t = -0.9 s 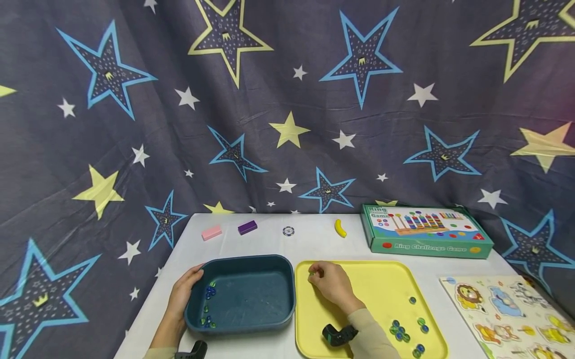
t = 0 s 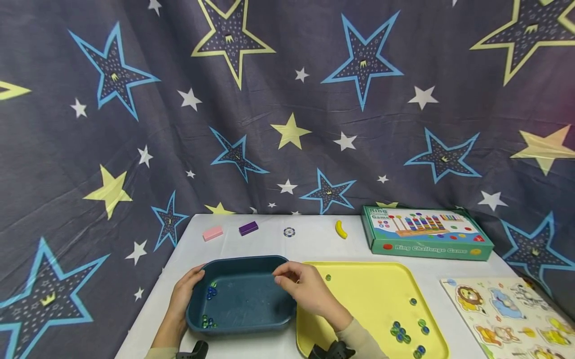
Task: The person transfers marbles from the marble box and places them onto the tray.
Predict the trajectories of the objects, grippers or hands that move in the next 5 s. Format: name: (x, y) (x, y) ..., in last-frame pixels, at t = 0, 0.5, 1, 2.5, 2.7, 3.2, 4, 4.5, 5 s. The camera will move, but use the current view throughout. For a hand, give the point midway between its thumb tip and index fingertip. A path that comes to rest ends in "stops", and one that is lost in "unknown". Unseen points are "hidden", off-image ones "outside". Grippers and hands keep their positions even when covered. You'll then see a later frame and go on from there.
green glass marble: hidden hidden hidden (213, 323) (215, 322) (234, 303) (296, 262) (315, 266) (312, 274)
right hand: (282, 279) (232, 310) (218, 323) (222, 328) (222, 326) (238, 306) (303, 264) (322, 268) (320, 276)

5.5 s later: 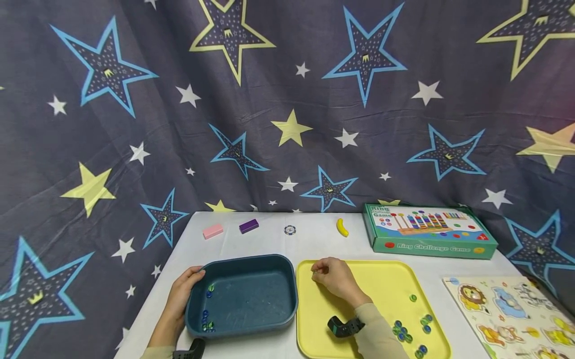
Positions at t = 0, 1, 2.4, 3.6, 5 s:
green glass marble: (314, 274) (395, 324) stops
green glass marble: hidden (210, 325) (208, 328) (254, 296) (318, 276)
right hand: (321, 274) (244, 296) (217, 335) (258, 299) (326, 277)

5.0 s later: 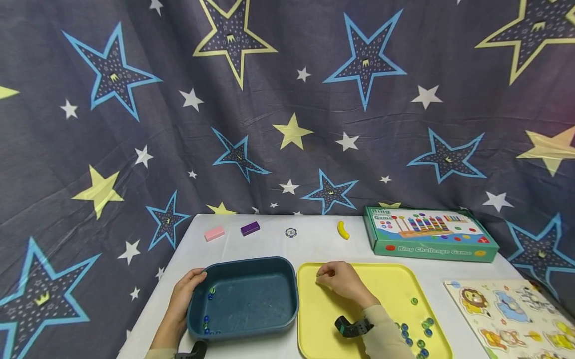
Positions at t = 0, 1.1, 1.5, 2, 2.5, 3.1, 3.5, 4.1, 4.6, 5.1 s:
green glass marble: (319, 278) (370, 311) (394, 327) stops
blue glass marble: hidden hidden (218, 331) (218, 331) (216, 329) (215, 330) (224, 321) (278, 276) (317, 260) (318, 274)
right hand: (327, 280) (309, 266) (260, 290) (231, 325) (224, 334) (222, 335) (231, 324) (280, 281) (322, 264) (326, 275)

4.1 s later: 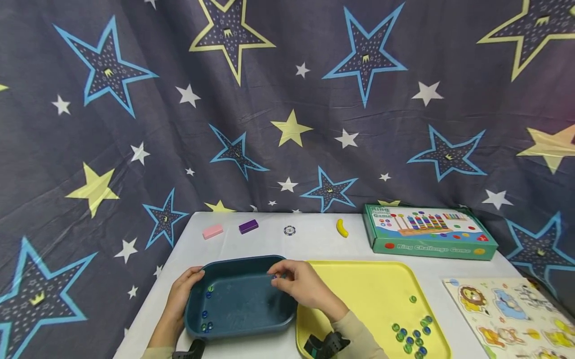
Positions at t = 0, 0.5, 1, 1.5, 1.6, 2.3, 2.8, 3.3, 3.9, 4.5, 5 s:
blue glass marble: (276, 276) (315, 259) (317, 274) (312, 280) (312, 281) (321, 288) (321, 288) (321, 288) (321, 288) (321, 288) hidden
right hand: (278, 280) (321, 262) (325, 274) (320, 281) (321, 281) (318, 268) (265, 289) (233, 321) (218, 331) (220, 334) (224, 331)

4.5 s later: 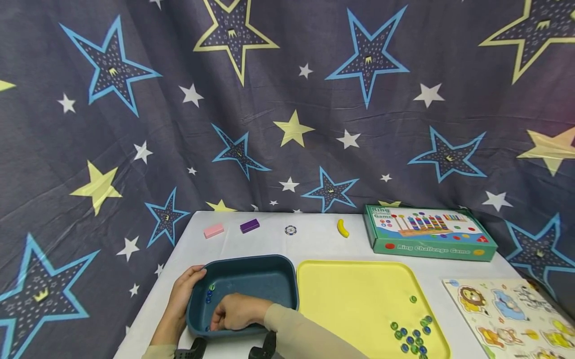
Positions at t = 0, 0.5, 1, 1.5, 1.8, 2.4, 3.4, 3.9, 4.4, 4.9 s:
blue glass marble: (213, 327) (215, 326) (242, 302) (297, 271) (315, 272) (317, 280) (340, 291) stops
right hand: (222, 332) (226, 330) (249, 303) (302, 273) (321, 273) (323, 282) (284, 279) (232, 311) (217, 327) (218, 334)

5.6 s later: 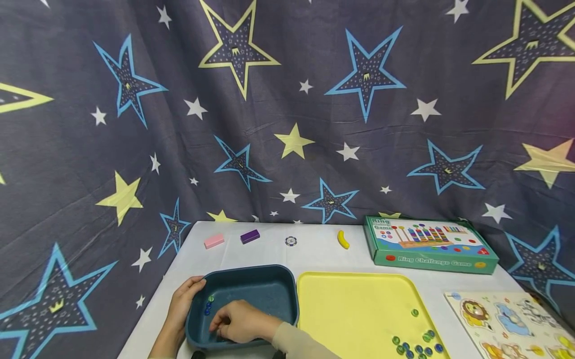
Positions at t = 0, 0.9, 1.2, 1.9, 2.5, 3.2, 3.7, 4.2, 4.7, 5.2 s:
green glass marble: (215, 331) (299, 280) (317, 278) (320, 290) (324, 289) (393, 335) stops
right hand: (222, 334) (304, 281) (322, 278) (327, 291) (329, 289) (282, 294) (243, 326) (220, 338) (218, 346) (219, 348)

